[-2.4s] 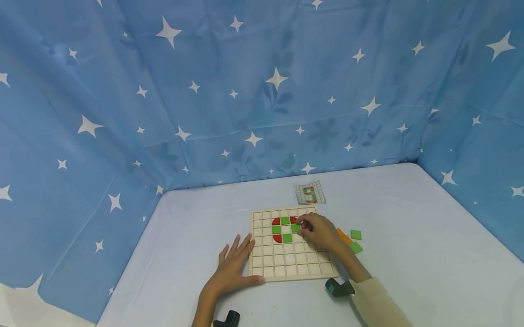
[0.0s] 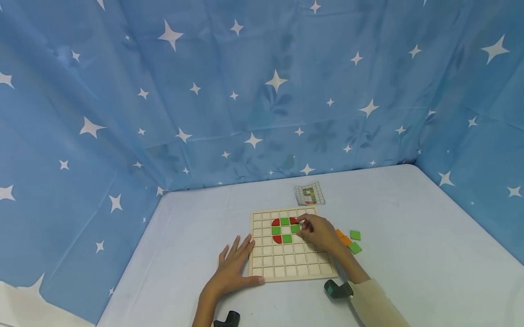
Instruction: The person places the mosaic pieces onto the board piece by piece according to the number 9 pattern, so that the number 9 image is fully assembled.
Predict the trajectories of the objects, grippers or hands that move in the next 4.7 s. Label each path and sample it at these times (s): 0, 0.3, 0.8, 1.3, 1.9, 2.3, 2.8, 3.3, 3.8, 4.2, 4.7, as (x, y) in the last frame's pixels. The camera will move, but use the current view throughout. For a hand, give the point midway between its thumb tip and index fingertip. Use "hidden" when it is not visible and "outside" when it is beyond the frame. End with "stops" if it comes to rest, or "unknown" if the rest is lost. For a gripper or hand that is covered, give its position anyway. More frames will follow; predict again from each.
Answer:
orange square tile: (339, 233) (339, 233) (339, 233) (339, 233) (339, 233) (338, 234) (342, 229) (335, 216) (311, 223) (303, 229) (299, 238)
right hand: (300, 229) (303, 229) (323, 221) (346, 223) (342, 235) (344, 237) (347, 229) (338, 217) (317, 225) (309, 231) (304, 236)

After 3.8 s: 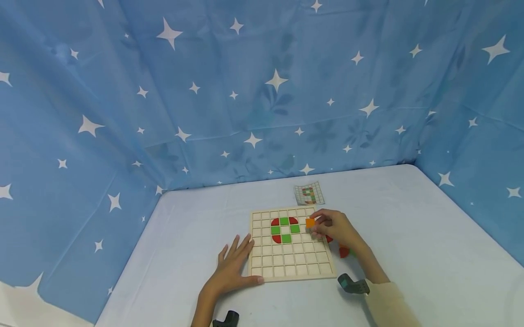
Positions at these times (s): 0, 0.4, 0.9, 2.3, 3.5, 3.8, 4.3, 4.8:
orange square tile: (310, 223) (303, 228) (298, 238) stops
right hand: (316, 224) (308, 231) (304, 236) (302, 238) (301, 240) (301, 240) (304, 233) (342, 221)

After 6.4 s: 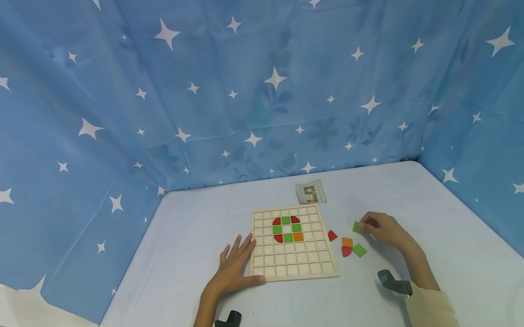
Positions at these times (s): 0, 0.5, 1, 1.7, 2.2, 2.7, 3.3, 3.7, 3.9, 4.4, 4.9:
green square tile: (358, 227) (356, 220) (337, 224) (310, 237) (301, 244) stops
right hand: (365, 228) (357, 219) (340, 226) (315, 238) (306, 245) stops

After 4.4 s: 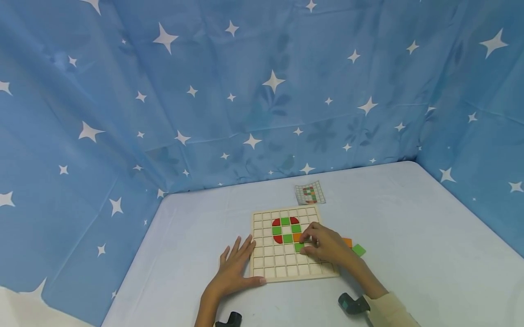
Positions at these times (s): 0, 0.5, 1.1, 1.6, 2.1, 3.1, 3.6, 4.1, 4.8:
green square tile: (359, 250) (359, 250) (359, 250) (359, 250) (357, 249) (358, 243) (342, 235) (318, 241) (301, 255)
right hand: (305, 249) (306, 249) (311, 241) (342, 233) (359, 248) (361, 245) (347, 234) (323, 241) (307, 257)

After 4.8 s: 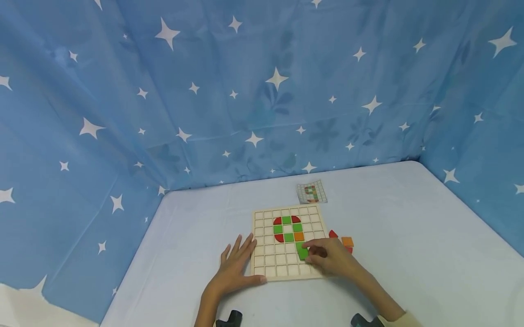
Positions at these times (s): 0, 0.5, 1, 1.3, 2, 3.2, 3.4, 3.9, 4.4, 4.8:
right hand: (308, 257) (307, 260) (308, 260) (308, 260) (308, 261) (343, 243) (350, 248) (350, 253) stops

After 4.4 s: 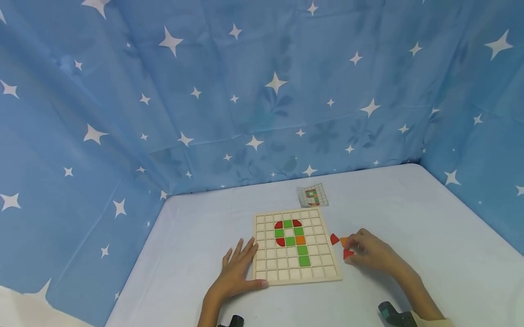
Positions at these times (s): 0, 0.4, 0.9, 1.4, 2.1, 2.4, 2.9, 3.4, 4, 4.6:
red quarter-circle tile: (348, 254) (346, 255) (341, 253) (329, 250) (314, 261) (308, 267) (306, 271) stops
right hand: (350, 258) (350, 257) (344, 250) (333, 249) (320, 257) (313, 263) (312, 268) (314, 271) (309, 274) (309, 274)

